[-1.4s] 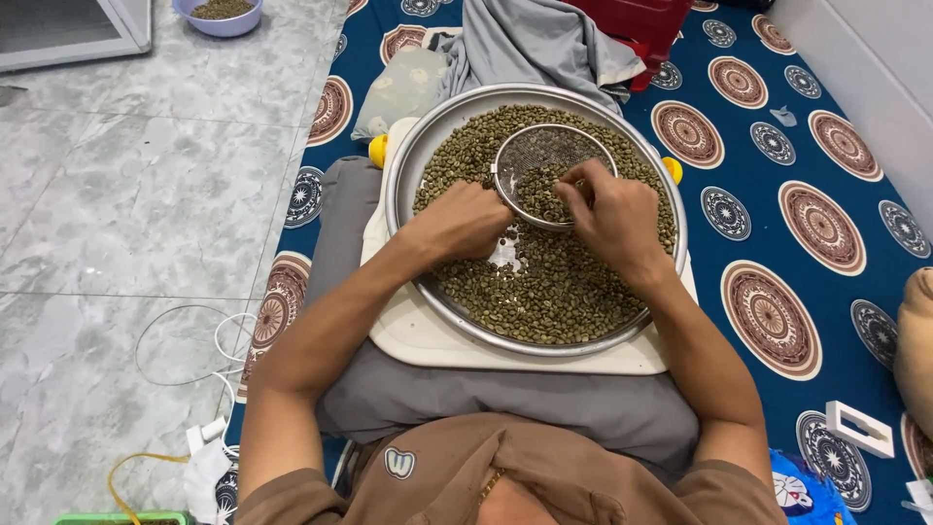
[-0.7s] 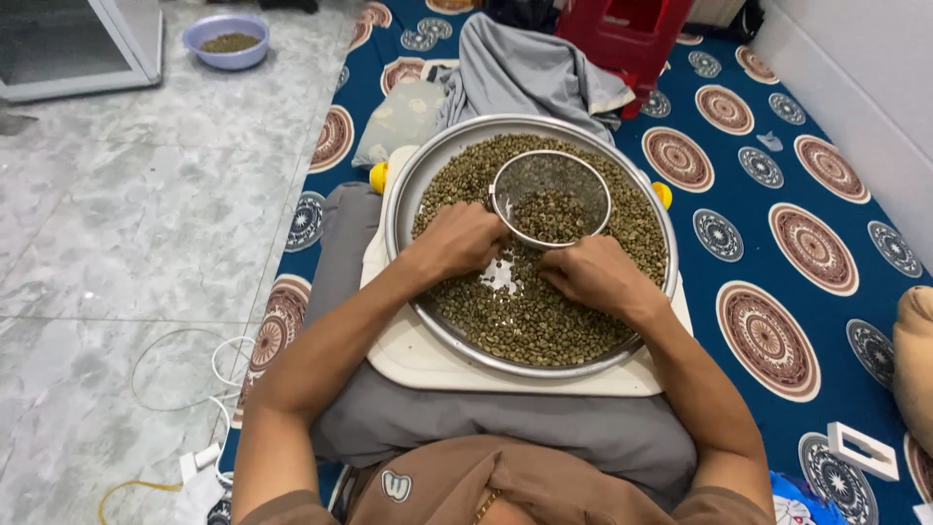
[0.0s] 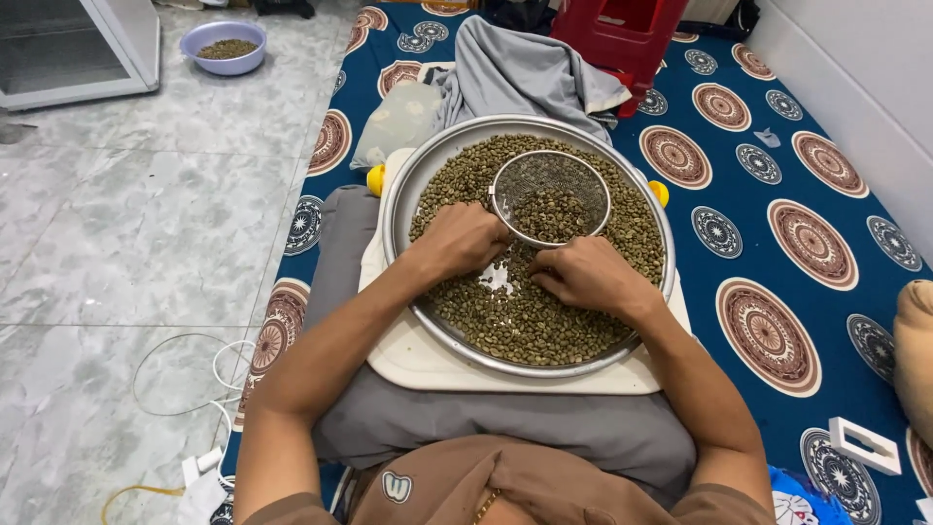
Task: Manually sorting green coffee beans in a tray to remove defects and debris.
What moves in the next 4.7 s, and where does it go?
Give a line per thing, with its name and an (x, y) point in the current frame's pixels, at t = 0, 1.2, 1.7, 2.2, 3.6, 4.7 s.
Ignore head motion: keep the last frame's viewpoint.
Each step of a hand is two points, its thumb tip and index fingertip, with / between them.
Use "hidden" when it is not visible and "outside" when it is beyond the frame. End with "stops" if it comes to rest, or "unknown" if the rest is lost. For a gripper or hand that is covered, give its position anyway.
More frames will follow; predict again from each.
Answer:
left hand: (497, 246)/(500, 248) (508, 255)/(513, 254) (504, 270)/(504, 267) (525, 201)/(537, 196) (477, 266)/(469, 276) (471, 262)/(478, 274)
right hand: (543, 278)/(541, 272) (546, 265)/(544, 260) (544, 266)/(542, 257) (527, 276)/(523, 268) (540, 265)/(537, 261) (519, 278)/(517, 268)

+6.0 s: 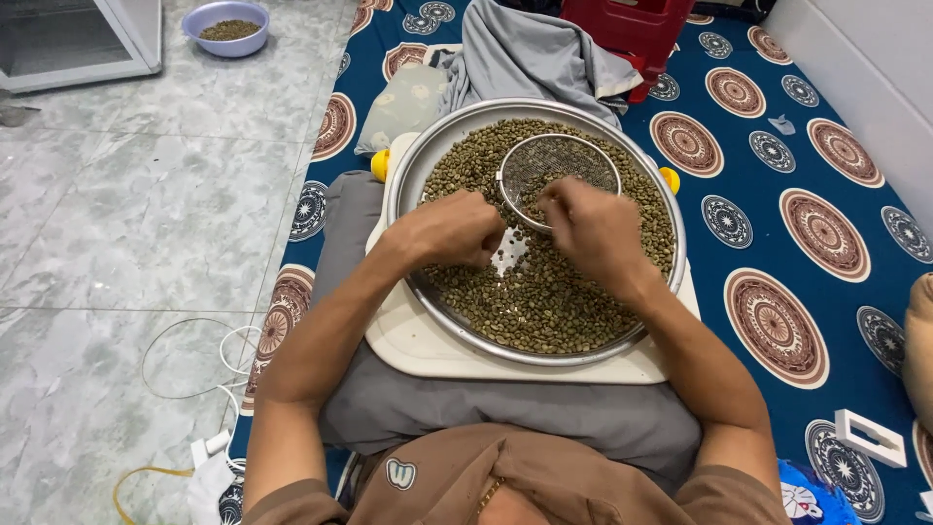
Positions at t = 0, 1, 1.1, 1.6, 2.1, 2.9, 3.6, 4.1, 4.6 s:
round metal mesh strainer: (560, 184) (560, 184) (560, 184) (560, 184) (560, 184) (560, 184) (556, 170) (545, 169) (548, 175)
left hand: (478, 253)/(482, 260) (499, 257)/(496, 263) (499, 254)/(492, 264) (526, 203)/(534, 205) (521, 240)/(526, 247) (496, 247)/(507, 247) (516, 252)/(519, 251) (512, 243)/(512, 247) (511, 246)/(508, 254)
right hand: (546, 206)/(546, 200) (538, 282)/(537, 279) (546, 261)/(542, 261) (537, 275)/(539, 268) (552, 278)/(555, 269) (573, 211)/(565, 190) (570, 219)/(569, 217) (570, 224)/(565, 218) (548, 266)/(543, 262)

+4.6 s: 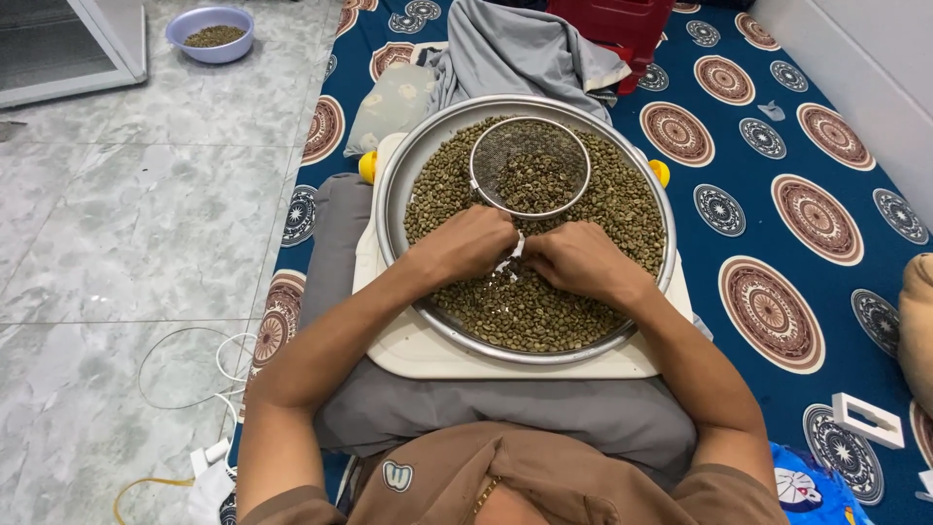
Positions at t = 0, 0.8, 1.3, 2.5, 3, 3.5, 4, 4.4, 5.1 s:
left hand: (500, 244)/(497, 252) (480, 226)/(481, 230) (459, 246)/(468, 248) (479, 239)/(486, 240) (490, 238)/(490, 240) (484, 244)/(489, 246) (523, 183)/(526, 188) (461, 237)/(464, 238) (515, 196)/(522, 194)
right hand: (537, 263)/(532, 258) (524, 262)/(524, 258) (500, 265)/(502, 263) (537, 214)/(543, 214) (538, 225)/(534, 222) (518, 256)/(516, 250) (508, 264)/(508, 258) (512, 255)/(512, 248) (511, 271)/(508, 267)

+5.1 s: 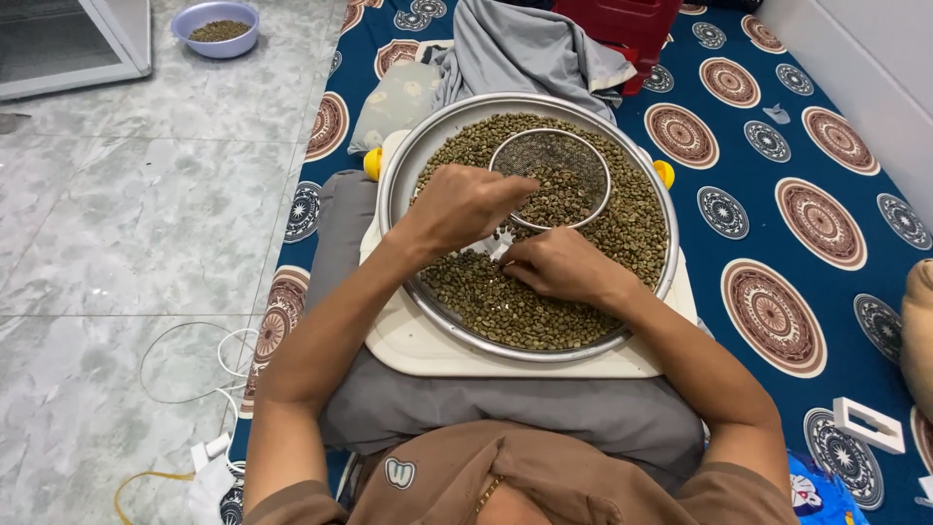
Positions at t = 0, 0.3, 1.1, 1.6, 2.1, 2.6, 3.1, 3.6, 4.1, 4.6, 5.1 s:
left hand: (520, 193)/(527, 191) (488, 254)/(494, 258) (508, 241)/(498, 246) (509, 241)/(504, 246) (501, 230)/(508, 234) (502, 244)/(500, 246) (491, 234)/(501, 239) (498, 249)/(502, 251) (533, 195)/(549, 181) (492, 250)/(498, 256) (497, 242)/(498, 253)
right hand: (516, 269)/(512, 265) (516, 274)/(514, 267) (545, 224)/(539, 222) (546, 247)/(539, 249) (550, 237)/(545, 233) (547, 239)/(541, 232) (522, 258)/(522, 254) (530, 258)/(530, 254) (524, 255)/(521, 249) (524, 252)/(520, 247) (561, 192)/(567, 188)

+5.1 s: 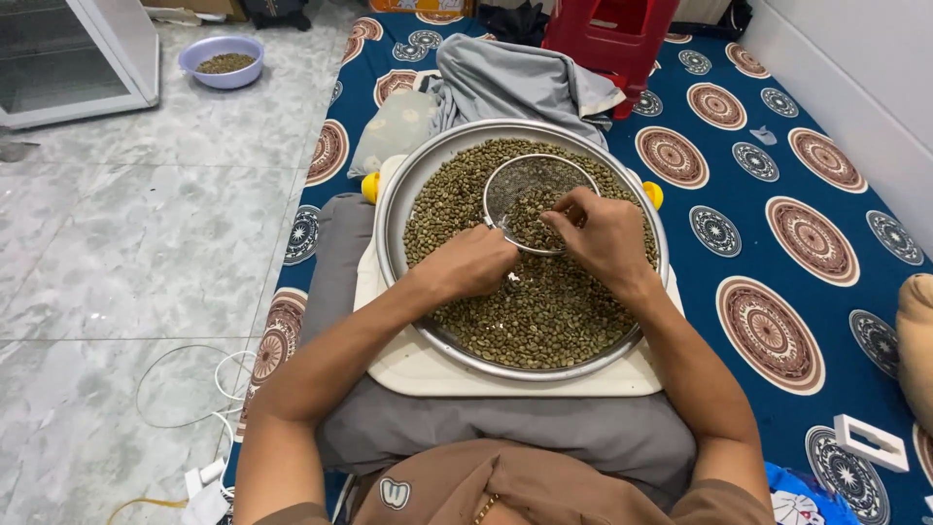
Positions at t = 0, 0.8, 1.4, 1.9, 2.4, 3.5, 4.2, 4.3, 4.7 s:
left hand: (492, 263)/(493, 274) (481, 266)/(486, 271) (513, 238)/(518, 238) (470, 252)/(472, 252) (486, 260)/(488, 261) unknown
right hand: (552, 215)/(558, 211) (523, 291)/(520, 284) (553, 225)/(547, 215) (535, 249)/(535, 246) (534, 243)/(530, 236) (526, 292)/(520, 289) (537, 253)/(536, 233) (537, 259)/(534, 247) (543, 243)/(538, 235)

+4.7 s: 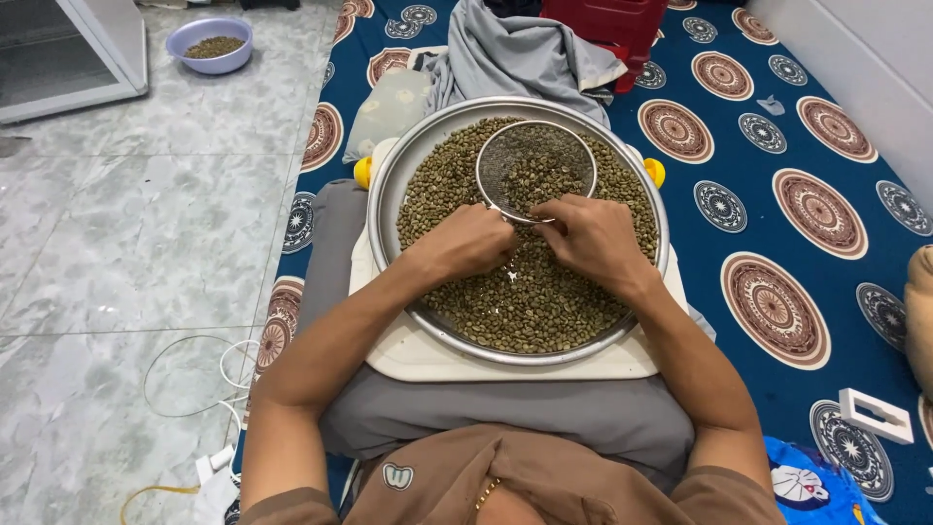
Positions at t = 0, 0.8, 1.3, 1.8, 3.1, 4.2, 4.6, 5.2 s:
left hand: (500, 256)/(496, 256) (482, 235)/(482, 244) (468, 231)/(479, 232) (478, 267)/(484, 266) (506, 242)/(505, 251) (510, 193)/(513, 194) (502, 258)/(506, 261) (519, 221)/(516, 225)
right hand: (543, 226)/(538, 217) (546, 244)/(540, 241) (537, 242)/(531, 238) (521, 260)/(515, 254) (532, 255)/(532, 253) (555, 203)/(554, 194) (549, 241)/(542, 229) (557, 225)/(555, 218)

